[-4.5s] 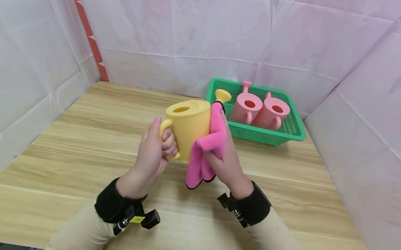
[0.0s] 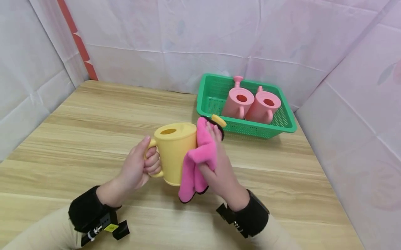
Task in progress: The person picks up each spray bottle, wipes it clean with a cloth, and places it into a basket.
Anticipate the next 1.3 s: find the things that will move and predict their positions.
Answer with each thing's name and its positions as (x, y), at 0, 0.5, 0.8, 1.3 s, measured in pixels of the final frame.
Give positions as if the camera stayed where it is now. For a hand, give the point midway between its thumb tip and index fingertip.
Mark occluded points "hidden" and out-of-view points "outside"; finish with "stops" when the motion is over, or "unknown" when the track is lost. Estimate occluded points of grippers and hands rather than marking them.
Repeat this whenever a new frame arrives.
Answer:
yellow watering can: hidden (173, 144) (175, 144) (180, 151)
pink cloth with black trim: hidden (192, 172) (193, 165) (204, 157)

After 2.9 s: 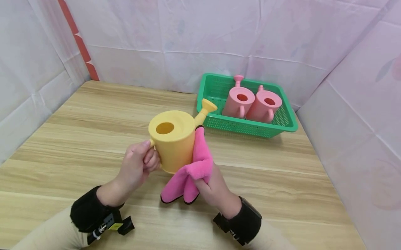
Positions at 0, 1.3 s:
yellow watering can: (174, 141) (182, 155)
pink cloth with black trim: (193, 169) (230, 149)
left hand: (151, 153) (156, 163)
right hand: (193, 172) (249, 134)

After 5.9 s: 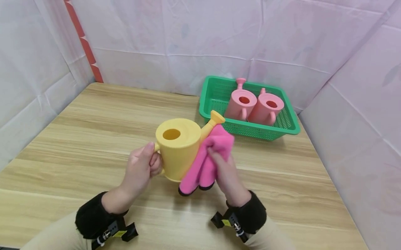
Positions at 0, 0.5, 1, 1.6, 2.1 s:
yellow watering can: (179, 148) (175, 147) (176, 149) (171, 142) (180, 151)
pink cloth with black trim: (207, 159) (195, 165) (198, 166) (194, 171) (202, 174)
left hand: (155, 155) (153, 159) (153, 161) (146, 156) (152, 160)
right hand: (214, 145) (201, 149) (195, 151) (193, 176) (210, 157)

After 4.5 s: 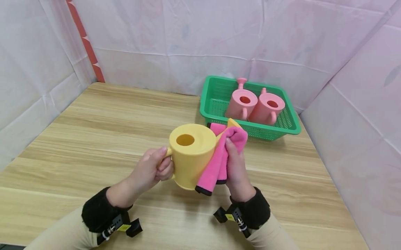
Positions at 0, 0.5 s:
pink cloth with black trim: (220, 156) (213, 160)
right hand: (232, 135) (220, 138)

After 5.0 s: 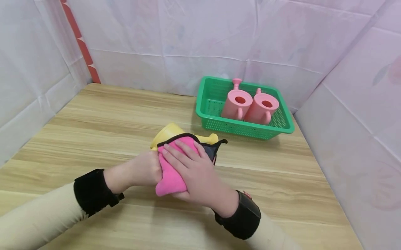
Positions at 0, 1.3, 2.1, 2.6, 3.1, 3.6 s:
yellow watering can: (170, 136) (170, 137) (168, 136) (165, 135) (166, 143) (175, 157)
pink cloth with black trim: (177, 164) (182, 166) (183, 162) (185, 163) (188, 164) (201, 173)
left hand: (170, 174) (176, 181) (175, 167) (172, 163) (176, 173) (183, 190)
right hand: (166, 175) (177, 170) (177, 173) (179, 174) (181, 163) (188, 152)

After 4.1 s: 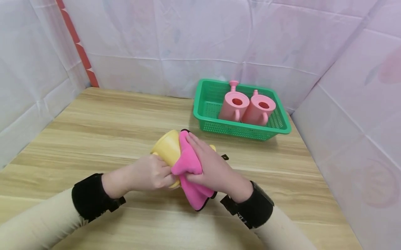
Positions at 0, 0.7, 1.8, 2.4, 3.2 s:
right hand: (190, 155) (182, 171) (193, 152) (193, 148) (184, 142)

